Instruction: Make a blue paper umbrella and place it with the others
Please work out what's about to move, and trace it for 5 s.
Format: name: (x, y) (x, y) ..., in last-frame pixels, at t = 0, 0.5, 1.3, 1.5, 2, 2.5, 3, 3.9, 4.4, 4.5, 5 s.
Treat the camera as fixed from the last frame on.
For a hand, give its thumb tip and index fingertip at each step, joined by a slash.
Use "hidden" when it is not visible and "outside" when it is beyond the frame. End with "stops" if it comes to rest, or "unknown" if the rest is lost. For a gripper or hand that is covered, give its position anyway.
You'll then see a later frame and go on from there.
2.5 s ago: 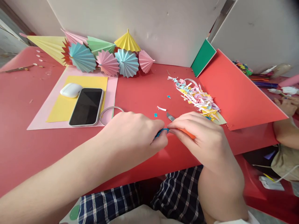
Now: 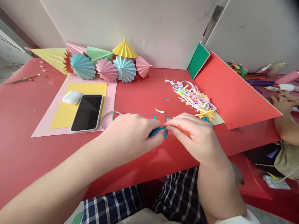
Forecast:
blue pleated paper umbrella: (155, 132) (140, 145) (136, 155) (132, 160) (154, 141) (156, 141) (145, 154) hidden hidden hidden (161, 135)
small blue paper strip: (166, 134) (168, 137) (171, 142) (171, 142) (173, 141) (174, 142) (176, 143) (178, 143) (175, 139) (173, 137) (168, 131)
left hand: (161, 130)/(148, 140) (163, 127)/(150, 143) (164, 131)/(149, 147) (161, 130)/(153, 146) (163, 134)/(149, 143) (162, 137)/(152, 143) (167, 132)/(164, 145) (160, 136)/(163, 144) (165, 138)/(163, 139) (166, 137)/(161, 138) (160, 135)/(152, 141)
right hand: (172, 127)/(164, 126) (173, 129)/(166, 132) (177, 136)/(170, 137) (177, 137)/(172, 137) (177, 134)/(173, 135) (180, 135)/(173, 134) (180, 135)/(174, 137) (183, 133)/(176, 133) (178, 133)/(184, 106) (178, 132)/(187, 103) (172, 132)/(168, 128)

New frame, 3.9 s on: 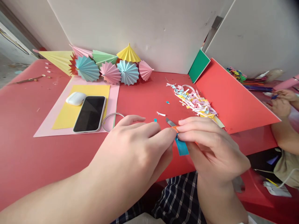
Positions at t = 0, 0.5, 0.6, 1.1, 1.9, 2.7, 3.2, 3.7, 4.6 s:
blue pleated paper umbrella: hidden hidden hidden (164, 137) (166, 137) (157, 146) (160, 153) (162, 148) (157, 138)
small blue paper strip: (182, 146) (178, 142) (177, 140) (171, 134) (175, 136) (176, 135) (186, 146) (184, 145) (182, 143)
left hand: (164, 139)/(166, 147) (168, 141)/(165, 142) (169, 140)/(164, 140) (163, 138)/(154, 143) (157, 141)/(149, 153) (171, 151)/(159, 157) (181, 164)/(172, 171) (180, 155)/(173, 165) (172, 138)/(167, 145)
right hand: (186, 137)/(180, 137) (180, 136)/(188, 110) (181, 135)/(191, 108) (175, 135)/(171, 131) (176, 136)/(172, 132) (191, 127)/(184, 119) (193, 149)/(183, 156) unknown

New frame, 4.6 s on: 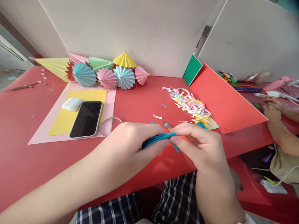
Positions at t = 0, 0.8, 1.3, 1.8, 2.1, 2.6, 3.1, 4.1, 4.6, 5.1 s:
blue pleated paper umbrella: (152, 141) (153, 137) (151, 136) (153, 140) (160, 141) (167, 143) (166, 139) (154, 137) (152, 136) (155, 140)
small blue paper strip: (175, 145) (178, 145) (176, 141) (176, 146) (175, 147) (175, 150) (171, 137) (169, 127) stops
left hand: (166, 140)/(162, 147) (171, 139)/(165, 149) (169, 138)/(160, 147) (168, 141)/(159, 150) (165, 138)/(158, 148) (159, 143)/(161, 146) (154, 141)/(154, 148) (158, 136)/(158, 136) (161, 135)/(156, 138) (157, 138)/(160, 136)
right hand: (173, 139)/(169, 140) (175, 138)/(175, 142) (182, 131)/(176, 127) (180, 136)/(171, 136) (177, 138)/(170, 136) (177, 141)/(170, 138) (174, 141)/(170, 139) (173, 131)/(170, 132) stops

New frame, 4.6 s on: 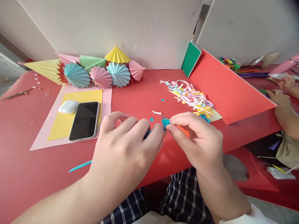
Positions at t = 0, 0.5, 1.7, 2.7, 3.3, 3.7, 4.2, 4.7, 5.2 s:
blue pleated paper umbrella: (147, 134) (152, 138) (149, 156) (155, 155) (147, 140) (150, 157) (150, 160) (152, 148) (167, 135)
small blue paper strip: (166, 123) (166, 124) (175, 127) (177, 129) (177, 128) (179, 135) (179, 143) (173, 135) (171, 134)
left hand: (157, 133)/(152, 136) (153, 136)/(157, 133) (171, 127)/(171, 153) (172, 129)/(167, 148) (168, 128)/(167, 143) (171, 128)/(169, 148) (173, 134)/(171, 150) (161, 136)/(157, 150) (162, 138)/(158, 140)
right hand: (170, 127)/(169, 129) (170, 127)/(168, 129) (178, 131)/(175, 131) (181, 134)/(181, 141) (182, 134)/(171, 136) (184, 131)/(176, 129) (190, 140)/(175, 137) (179, 133)/(169, 131) (175, 134)/(167, 126)

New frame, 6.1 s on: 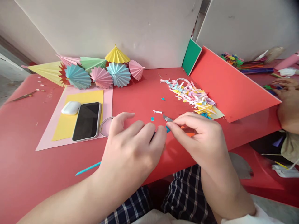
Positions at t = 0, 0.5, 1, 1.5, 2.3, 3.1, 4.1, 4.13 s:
blue pleated paper umbrella: (153, 135) (150, 156) (151, 153) (150, 135) (164, 121) (148, 127) (154, 149) (156, 150)
left hand: (158, 137)/(160, 136) (173, 138)/(174, 150) (171, 130)/(172, 143) (170, 129)/(169, 141) (158, 125)/(159, 123) (161, 122)/(162, 126) (174, 138)/(169, 146) (174, 138)/(171, 146)
right hand: (172, 124)/(172, 130) (176, 132)/(170, 126) (175, 126)/(175, 129) (174, 125)/(173, 126) (174, 122)/(170, 123) unknown

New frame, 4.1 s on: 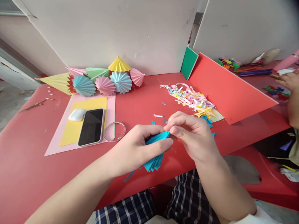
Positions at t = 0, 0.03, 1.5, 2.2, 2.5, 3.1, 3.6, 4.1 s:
blue pleated paper umbrella: (154, 151) (156, 152) (161, 151) (160, 151) (167, 130) (173, 115) (173, 115) (173, 122)
left hand: (172, 141)/(169, 149) (172, 141)/(170, 148) (177, 150)/(176, 148) (174, 143)/(175, 144) (161, 120)/(162, 109) (158, 123)/(159, 125) (157, 124)/(158, 125) (157, 127)/(155, 132)
right hand: (169, 128)/(167, 128) (169, 126)/(167, 128) (186, 128)/(176, 123) (180, 127)/(173, 121) (185, 113)/(184, 112) (197, 104)/(196, 101) (194, 108)/(194, 101) (197, 116)/(197, 113)

